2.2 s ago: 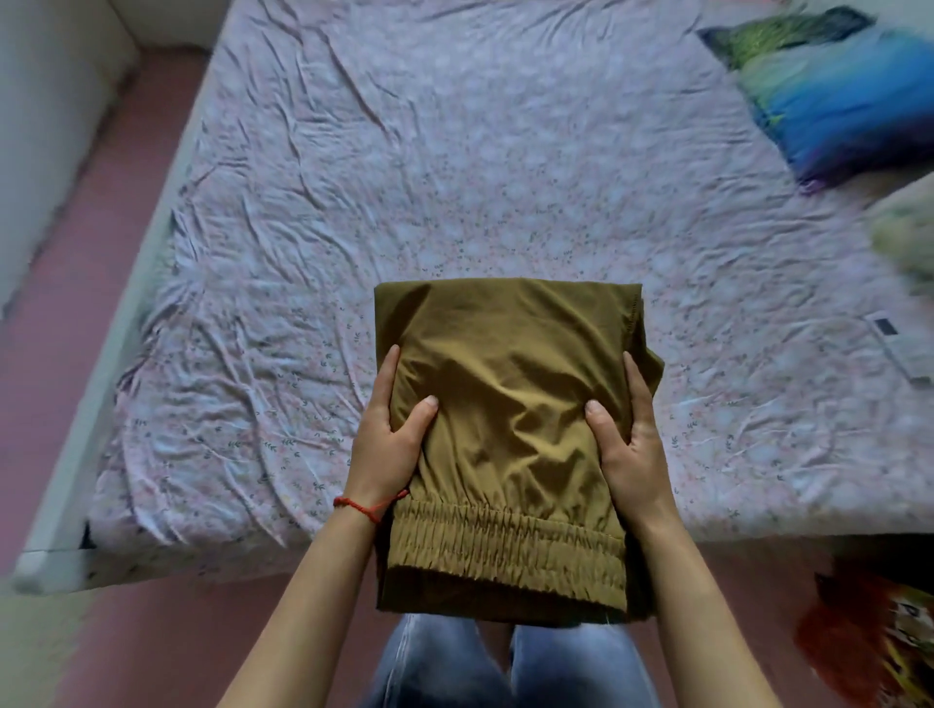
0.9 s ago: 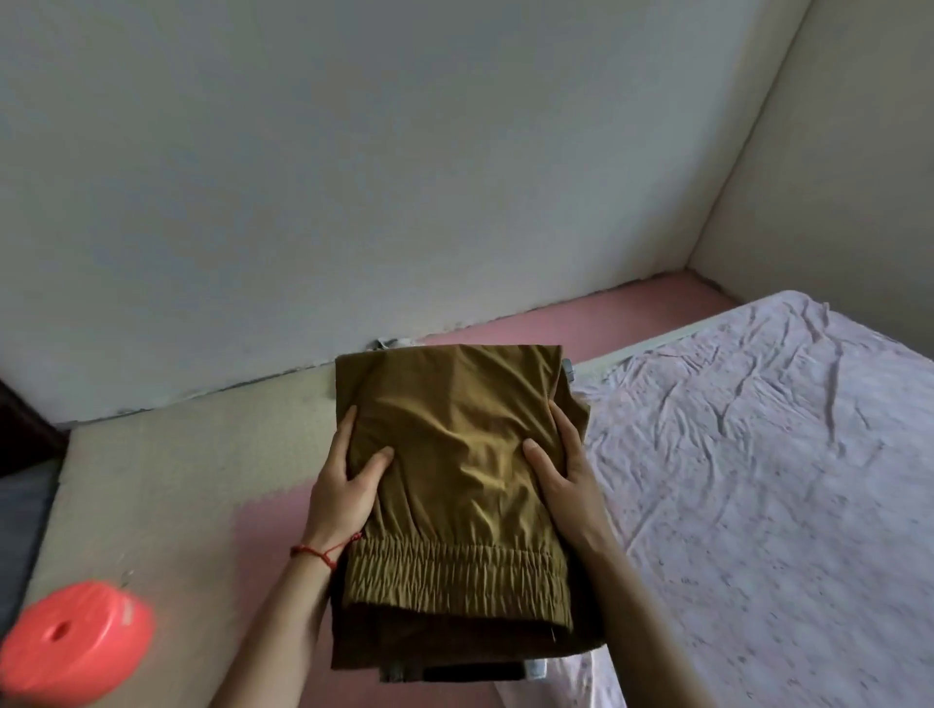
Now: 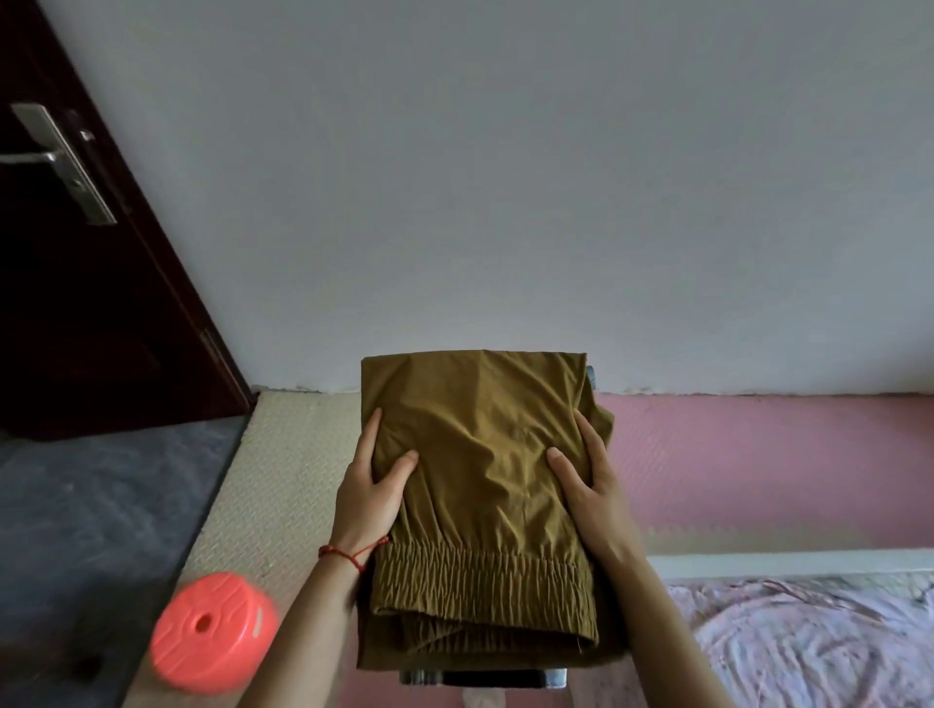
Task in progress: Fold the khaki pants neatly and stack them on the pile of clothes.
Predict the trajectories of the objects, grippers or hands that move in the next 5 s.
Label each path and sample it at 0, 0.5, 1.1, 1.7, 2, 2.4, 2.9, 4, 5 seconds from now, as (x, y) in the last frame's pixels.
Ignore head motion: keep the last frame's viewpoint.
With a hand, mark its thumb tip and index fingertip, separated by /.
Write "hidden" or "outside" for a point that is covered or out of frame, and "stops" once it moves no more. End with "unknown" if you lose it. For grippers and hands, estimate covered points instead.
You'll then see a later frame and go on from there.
stack of folded clothes topped with khaki pants: (482, 507) (482, 352) (496, 264) (618, 266) (682, 285) (778, 277) (896, 280) outside outside
left hand: (415, 443)/(379, 400) (432, 311)/(406, 287) (473, 231)/(464, 216) (610, 233)/(610, 218) (685, 253)/(691, 240) (786, 251)/(797, 239) (901, 254)/(911, 243) outside outside
right hand: (549, 445)/(571, 403) (528, 312)/(545, 289) (538, 244)/(560, 234) (665, 259)/(694, 257) (735, 288)/(769, 289) (833, 286)/(871, 282) outside outside outside

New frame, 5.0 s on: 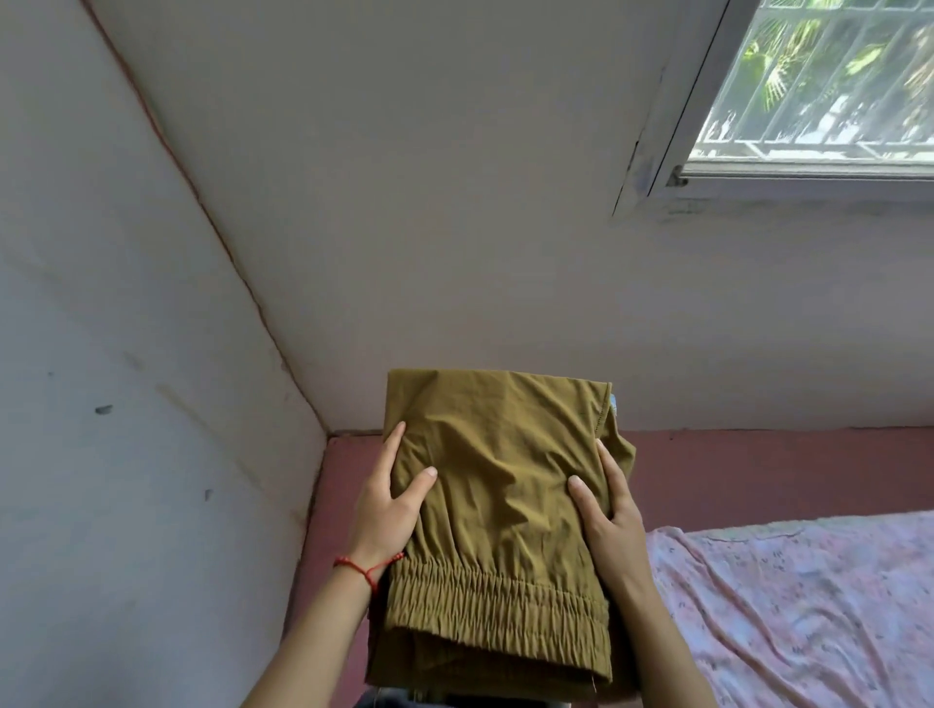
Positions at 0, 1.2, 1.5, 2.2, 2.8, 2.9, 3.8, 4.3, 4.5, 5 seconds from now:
stack of folded clothes topped with khaki pants: (501, 527) (725, 317) (801, 343) outside outside outside outside outside outside outside
left hand: (433, 465)/(409, 415) (715, 266)/(715, 246) (800, 294)/(813, 269) outside outside outside outside outside outside outside
right hand: (569, 475)/(593, 432) (793, 328)/(831, 324) (878, 365)/(924, 374) outside outside outside outside outside outside outside

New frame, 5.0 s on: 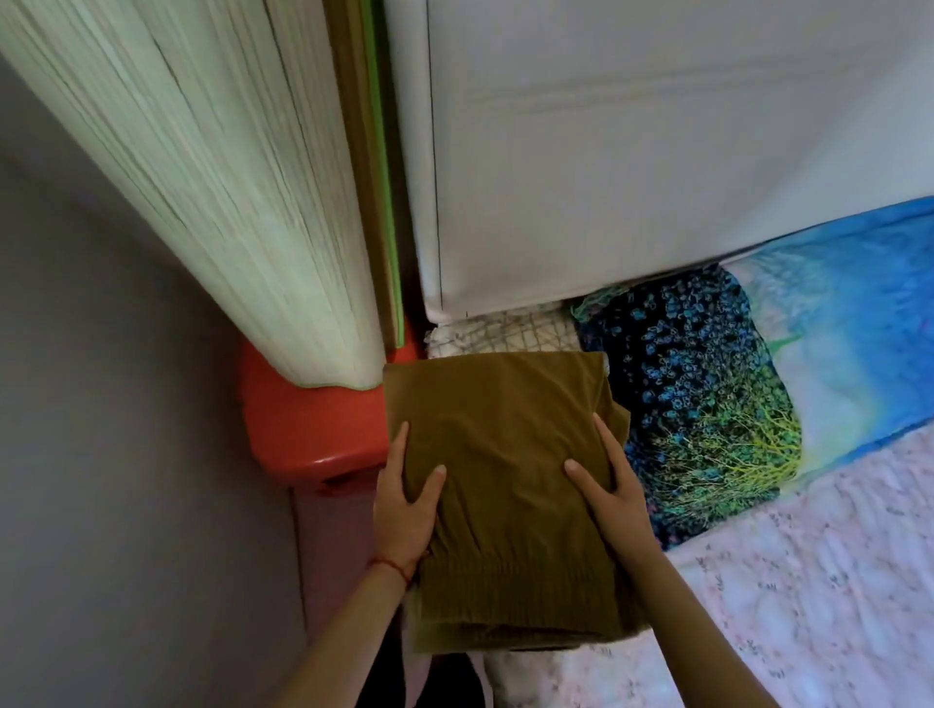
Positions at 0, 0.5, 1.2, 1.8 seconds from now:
stack of folded clothes topped with khaki pants: (509, 498) (519, 411) stops
left hand: (444, 460)/(408, 416) (476, 392)/(452, 363) (481, 392)/(451, 363) (518, 430)/(501, 394)
right hand: (563, 459)/(591, 410) (560, 390)/(577, 356) (557, 384)/(573, 349) (522, 403)/(532, 373)

